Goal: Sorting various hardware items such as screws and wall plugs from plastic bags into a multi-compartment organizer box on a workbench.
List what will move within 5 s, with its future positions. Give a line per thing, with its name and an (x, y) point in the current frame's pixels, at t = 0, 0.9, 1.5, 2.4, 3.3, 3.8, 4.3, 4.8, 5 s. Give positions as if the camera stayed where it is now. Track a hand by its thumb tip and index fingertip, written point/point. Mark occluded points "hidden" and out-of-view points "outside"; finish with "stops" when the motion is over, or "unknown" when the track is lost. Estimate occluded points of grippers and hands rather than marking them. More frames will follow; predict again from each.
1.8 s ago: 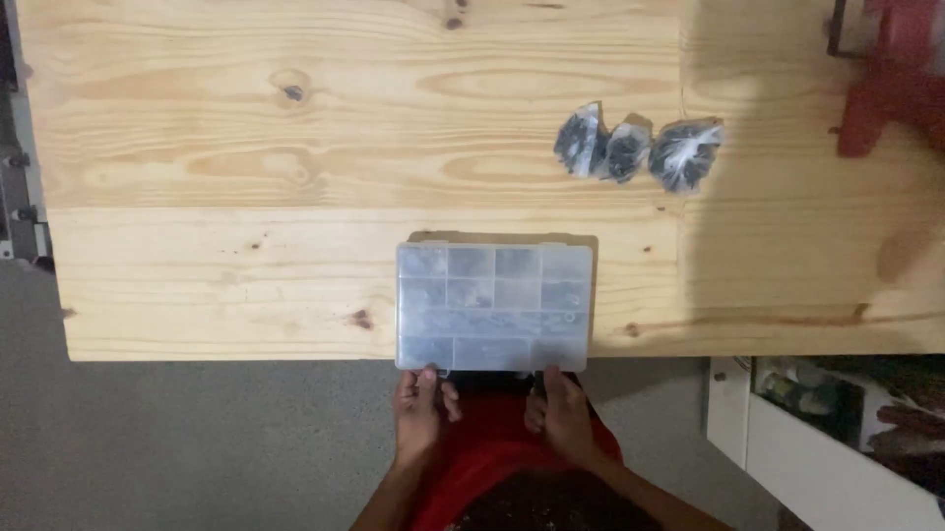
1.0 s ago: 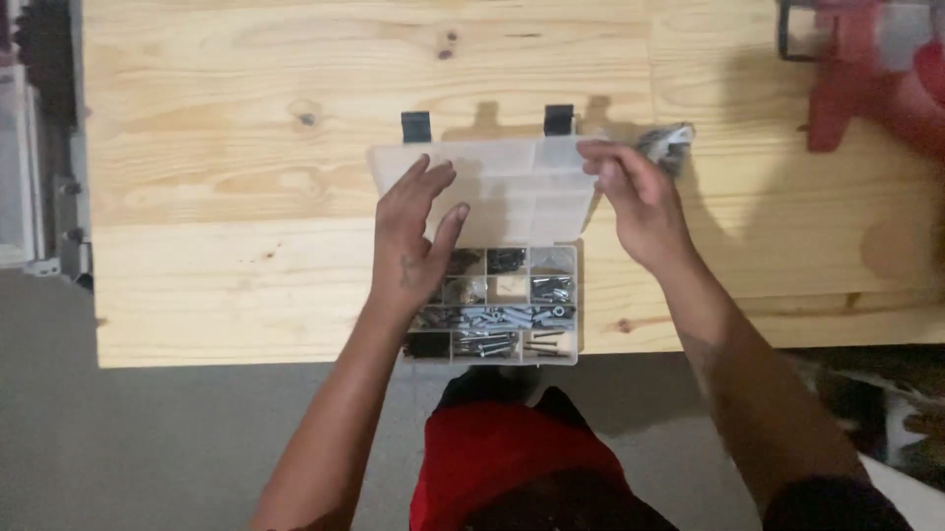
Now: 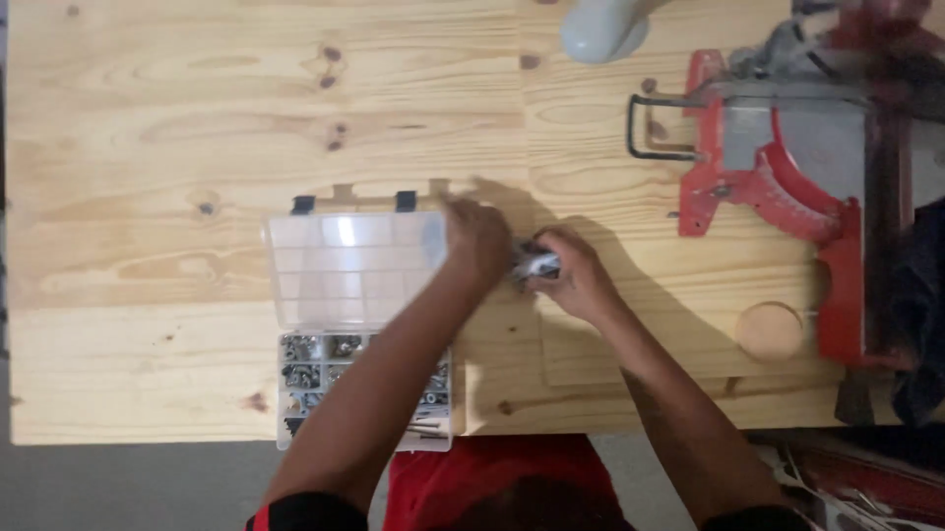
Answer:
small knotted bag of hardware: (439, 239) (497, 328) stops
small plastic bag of black screws: hidden hidden hidden hidden (503, 378) (473, 445) (507, 408) (526, 393) (529, 389)
larger plastic bag of black screws: (536, 265) (627, 314) (586, 326) (596, 335) (600, 327) stops
left hand: (503, 250)/(488, 217) (623, 310)/(628, 303) (552, 321)/(554, 315) (572, 368)/(576, 354) (468, 500)/(472, 490) (475, 429)/(484, 407) (523, 432)/(505, 385) (515, 405)/(519, 397) (531, 413)/(530, 408)
right hand: (518, 284)/(530, 247) (627, 332)/(638, 326) (649, 334)/(655, 334) (647, 360)/(661, 364) (514, 376)/(516, 373) (481, 485)/(476, 487) (526, 417)/(521, 391) (541, 381)/(542, 392) (540, 420)/(536, 408)

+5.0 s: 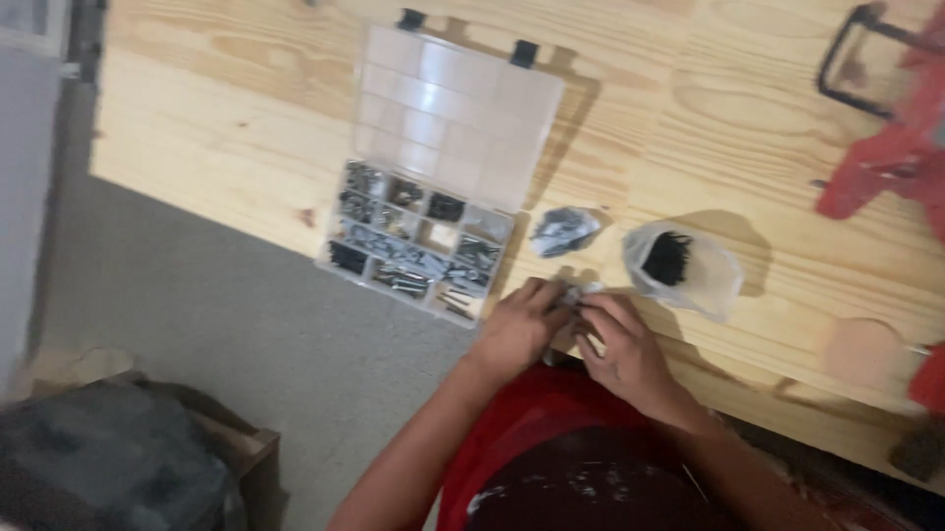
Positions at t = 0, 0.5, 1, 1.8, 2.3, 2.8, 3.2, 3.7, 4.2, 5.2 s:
small plastic bag of black screws: (576, 299) (552, 308) (524, 307) (518, 302) (521, 310) (546, 319) (540, 302) (531, 319) (514, 333) (522, 280)
left hand: (568, 323)/(568, 319) (532, 309)/(524, 313) (529, 318)/(524, 314) (500, 315)/(507, 304) (507, 347)/(532, 326) (531, 381)/(543, 376) (562, 329)/(560, 335) (580, 343)/(577, 308) (560, 339)/(555, 276) (516, 294)/(526, 300)
right hand: (577, 331)/(579, 318) (599, 320)/(596, 328) (575, 334)/(570, 334) (600, 310)/(604, 298) (579, 315)/(580, 310) (582, 325)/(591, 326) (556, 340)/(557, 335) (588, 324)/(569, 282) (569, 324)/(562, 300) (557, 284)/(550, 278)

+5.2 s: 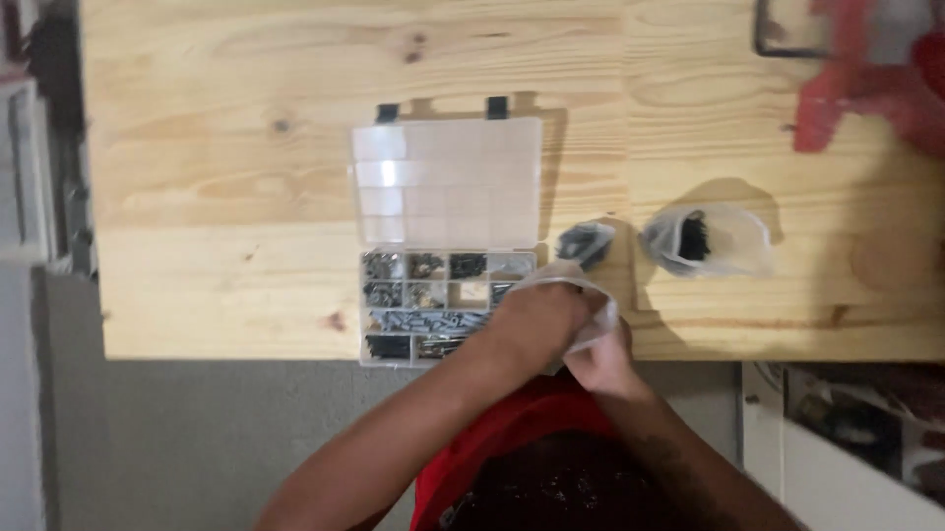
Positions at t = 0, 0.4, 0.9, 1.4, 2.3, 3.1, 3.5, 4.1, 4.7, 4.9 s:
small plastic bag of black screws: (579, 302) (594, 289) (604, 326) (593, 321) (564, 290) stops
handful of black screws: hidden (537, 280) (486, 289) (480, 297) (467, 299) (482, 296) (474, 294) (469, 296) stops
left hand: (578, 317)/(587, 320) (556, 306)/(573, 286) (490, 307)/(500, 301) (490, 305)/(495, 305) (466, 319)/(474, 280) (491, 312)/(494, 300) (474, 307)/(479, 302) (482, 305)/(481, 296) (466, 289)/(468, 284) (437, 283)/(438, 279)
right hand: (596, 296)/(587, 294) (592, 283)/(604, 274) (597, 352)/(606, 332) (620, 341)/(609, 330) (619, 361)/(580, 374) (516, 315)/(516, 314) (504, 288)/(506, 286) (514, 282)/(512, 273) (516, 288)/(513, 289) (508, 284)/(515, 291)

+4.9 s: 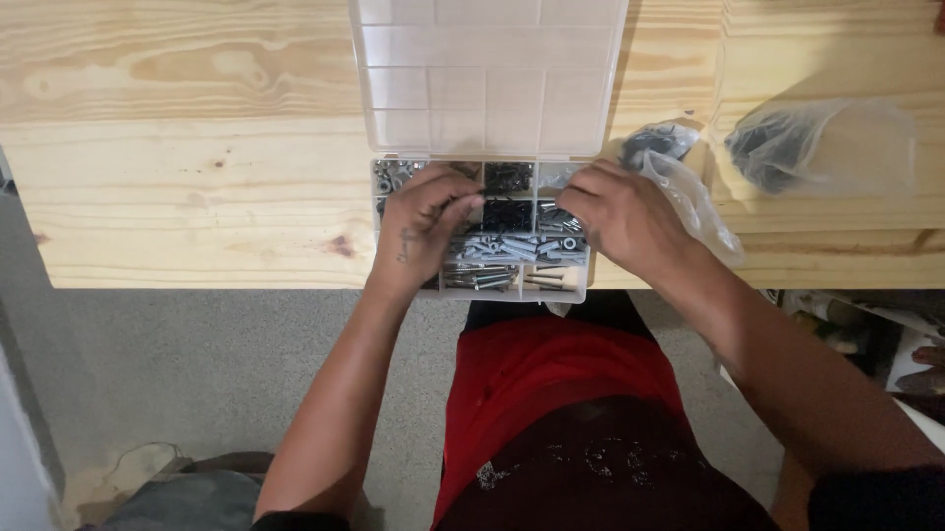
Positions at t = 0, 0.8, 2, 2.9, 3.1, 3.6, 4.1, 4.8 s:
small plastic bag of black screws: (694, 204) (694, 204) (694, 204) (709, 253) (723, 259) (691, 297) (723, 252) (718, 258)
left hand: (487, 201)/(488, 195) (465, 226)/(463, 222) (474, 234)/(475, 241) (671, 276)/(686, 251) (671, 295)/(678, 286) (652, 328)/(665, 313) (505, 250)/(501, 226) (450, 232)/(455, 223)
right hand: (566, 202)/(572, 210) (561, 211)/(570, 210) (750, 225)/(743, 227) (714, 301)/(729, 272) (726, 321)/(745, 287) (753, 332)/(736, 317) (769, 286)/(778, 259) (522, 239)/(519, 205)

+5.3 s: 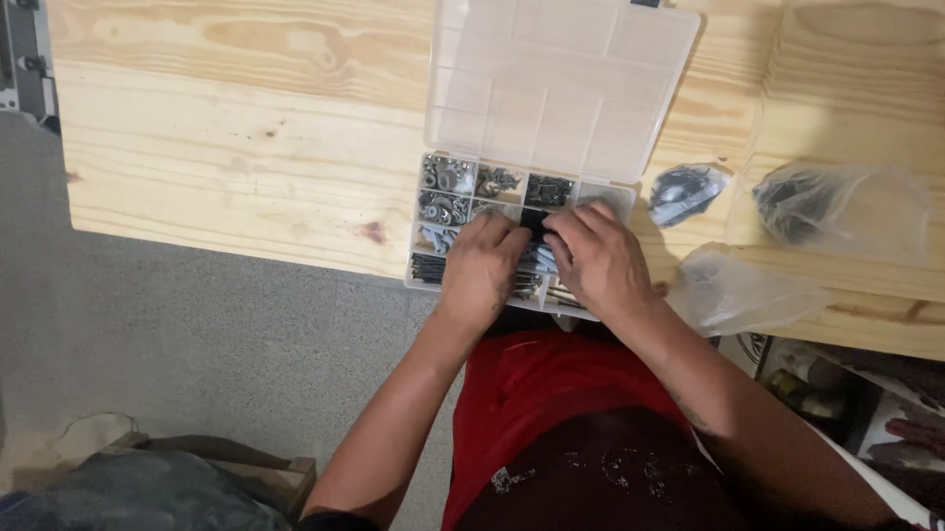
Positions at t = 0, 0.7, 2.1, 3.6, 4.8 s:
handful of black screws: (534, 224) (543, 227) (556, 227) (543, 229) (539, 229)
left hand: (523, 237)/(527, 239) (531, 226)/(540, 219) (551, 244)/(559, 230) (528, 223)/(545, 194) (524, 279)/(556, 256)
right hand: (547, 236)/(545, 226) (547, 231)/(544, 221) (568, 237)/(573, 220) (550, 240)/(550, 201) (847, 337)/(844, 328)

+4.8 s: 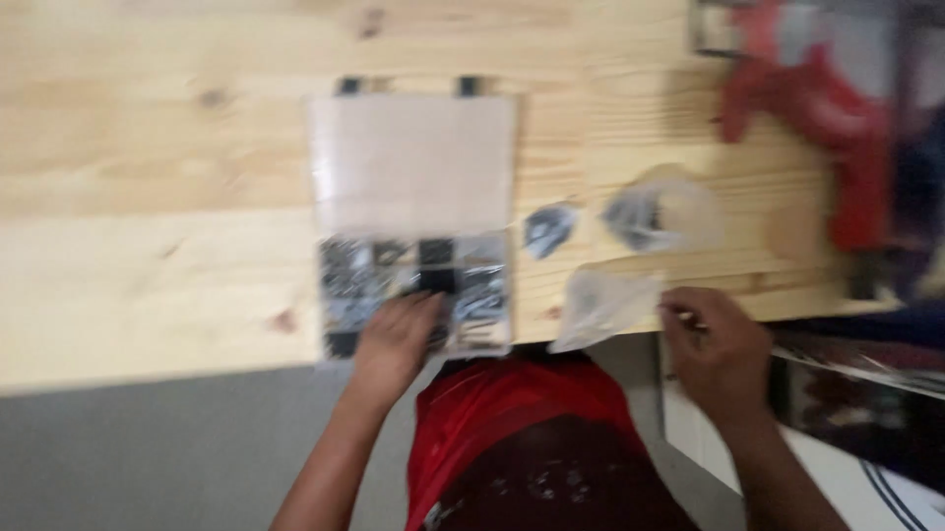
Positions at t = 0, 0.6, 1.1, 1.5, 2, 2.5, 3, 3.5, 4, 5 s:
larger plastic bag of black screws: (661, 214) (650, 208) (643, 216) (639, 212) (634, 206) (627, 211) (627, 207) (630, 210) (644, 210) (644, 210)
left hand: (418, 327)/(439, 300) (660, 226)/(657, 220) (662, 222)/(642, 197) (661, 219)/(644, 198) (657, 212)/(642, 191) (656, 223)/(638, 211) (651, 219)/(640, 209) (653, 204)/(648, 214) (636, 202)/(631, 202) (494, 342)/(494, 321)
right hand: (667, 309)/(665, 303) (686, 230)/(688, 190) (697, 240)/(676, 219) (659, 249)/(667, 180) (664, 240)/(651, 179) (672, 220)/(647, 180) (673, 222)/(650, 178) (643, 182)/(624, 169) (697, 213)/(715, 159) (541, 396)/(530, 383)

